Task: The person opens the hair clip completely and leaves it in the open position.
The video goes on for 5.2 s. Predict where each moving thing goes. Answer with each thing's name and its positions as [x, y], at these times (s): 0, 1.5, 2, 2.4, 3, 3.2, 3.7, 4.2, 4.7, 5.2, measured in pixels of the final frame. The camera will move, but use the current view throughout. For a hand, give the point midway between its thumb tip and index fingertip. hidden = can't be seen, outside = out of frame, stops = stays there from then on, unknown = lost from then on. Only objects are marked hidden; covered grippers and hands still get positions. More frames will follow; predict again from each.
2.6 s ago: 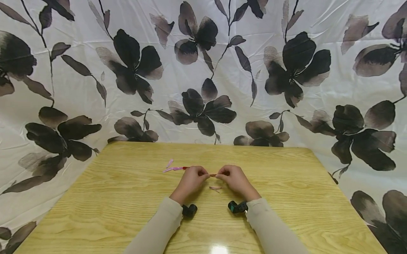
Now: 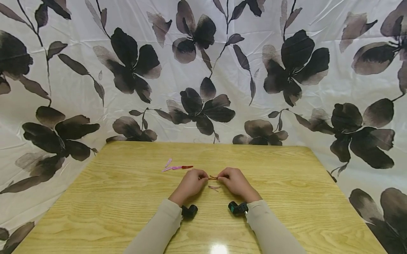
left hand: [203, 178] [203, 183] [203, 183] [203, 183] [203, 182] [203, 181] [199, 178] [192, 174] [186, 170] [181, 167]
right hand: [211, 178] [212, 181] [212, 181] [212, 181] [212, 179] [211, 178] [209, 175] [204, 171] [200, 168] [194, 166]

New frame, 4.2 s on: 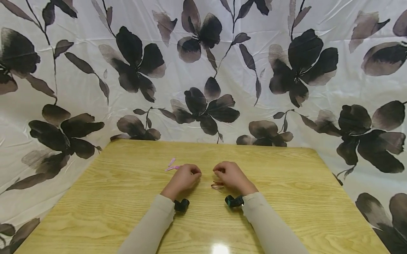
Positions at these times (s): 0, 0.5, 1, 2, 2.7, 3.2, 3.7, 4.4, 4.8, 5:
red hair clip: [191, 167] [191, 167] [191, 167] [190, 167] [189, 166] [191, 166] [192, 165] [196, 165] [198, 165] [200, 165]
left hand: [196, 174] [190, 170] [184, 166] [181, 164] [181, 166] [181, 166] [183, 165] [186, 165] [189, 165] [190, 166]
right hand: [208, 171] [204, 169] [197, 166] [191, 164] [189, 166] [190, 167] [191, 166] [194, 166] [197, 166] [198, 166]

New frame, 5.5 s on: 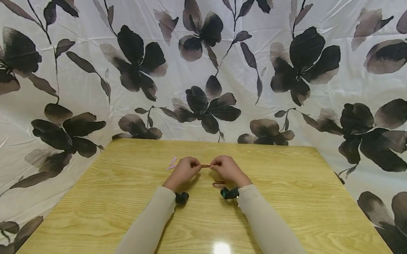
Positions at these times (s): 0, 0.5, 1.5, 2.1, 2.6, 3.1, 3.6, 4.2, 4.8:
red hair clip: [205, 166] [209, 169] [210, 171] [209, 171] [210, 172] [210, 172] [209, 173] [207, 176] [206, 179]
left hand: [196, 166] [199, 169] [201, 170] [201, 169] [201, 170] [201, 170] [200, 171] [198, 174] [196, 178]
right hand: [204, 166] [207, 170] [208, 171] [209, 171] [209, 172] [209, 171] [208, 172] [205, 175] [204, 178]

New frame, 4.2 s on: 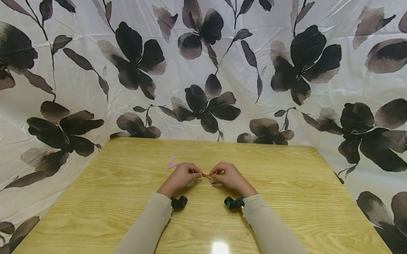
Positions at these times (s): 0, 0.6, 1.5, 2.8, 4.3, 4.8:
left hand: [197, 174] [195, 178] [196, 181] [196, 180] [178, 163] [174, 160]
right hand: [204, 175] [203, 177] [203, 178] [202, 177] [185, 165] [182, 162]

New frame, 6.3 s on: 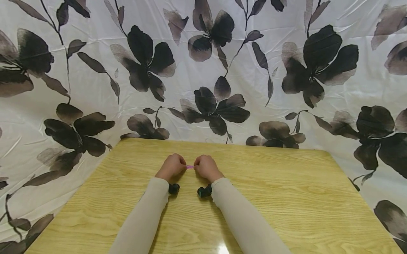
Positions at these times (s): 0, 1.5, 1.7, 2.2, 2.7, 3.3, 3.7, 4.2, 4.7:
pink hair clip: [190, 167] [198, 165] [199, 165] [203, 164] [209, 165] [210, 169] stops
left hand: [181, 166] [188, 165] [190, 164] [194, 163] [200, 163] [202, 167] stops
right hand: [188, 167] [196, 165] [197, 165] [201, 164] [206, 164] [208, 168] stops

